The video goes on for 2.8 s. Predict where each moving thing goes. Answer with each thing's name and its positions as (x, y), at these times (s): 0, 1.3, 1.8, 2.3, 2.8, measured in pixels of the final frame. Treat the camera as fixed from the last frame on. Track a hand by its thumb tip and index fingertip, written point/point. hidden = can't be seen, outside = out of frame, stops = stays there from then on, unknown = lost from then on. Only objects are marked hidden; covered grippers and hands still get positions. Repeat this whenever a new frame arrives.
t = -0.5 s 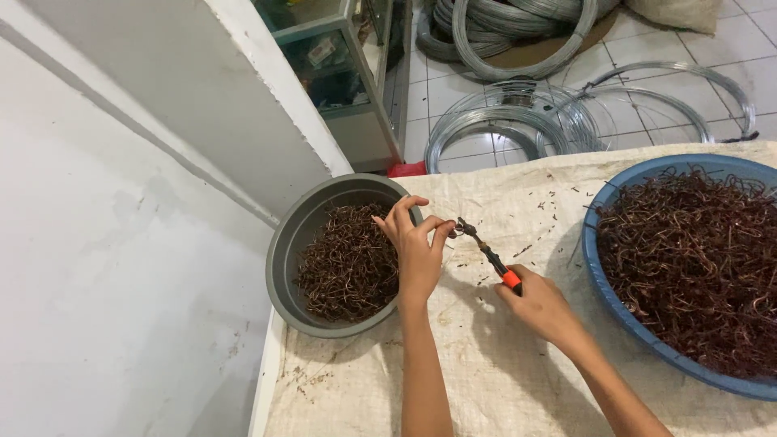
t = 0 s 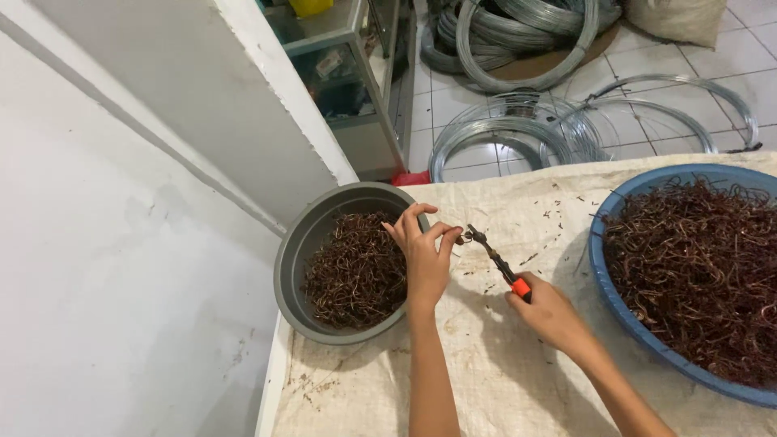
right hand: (505, 297)/(509, 283) (511, 296)/(511, 282) (508, 297)/(509, 284) (515, 292)/(517, 282) (522, 300)/(519, 295)

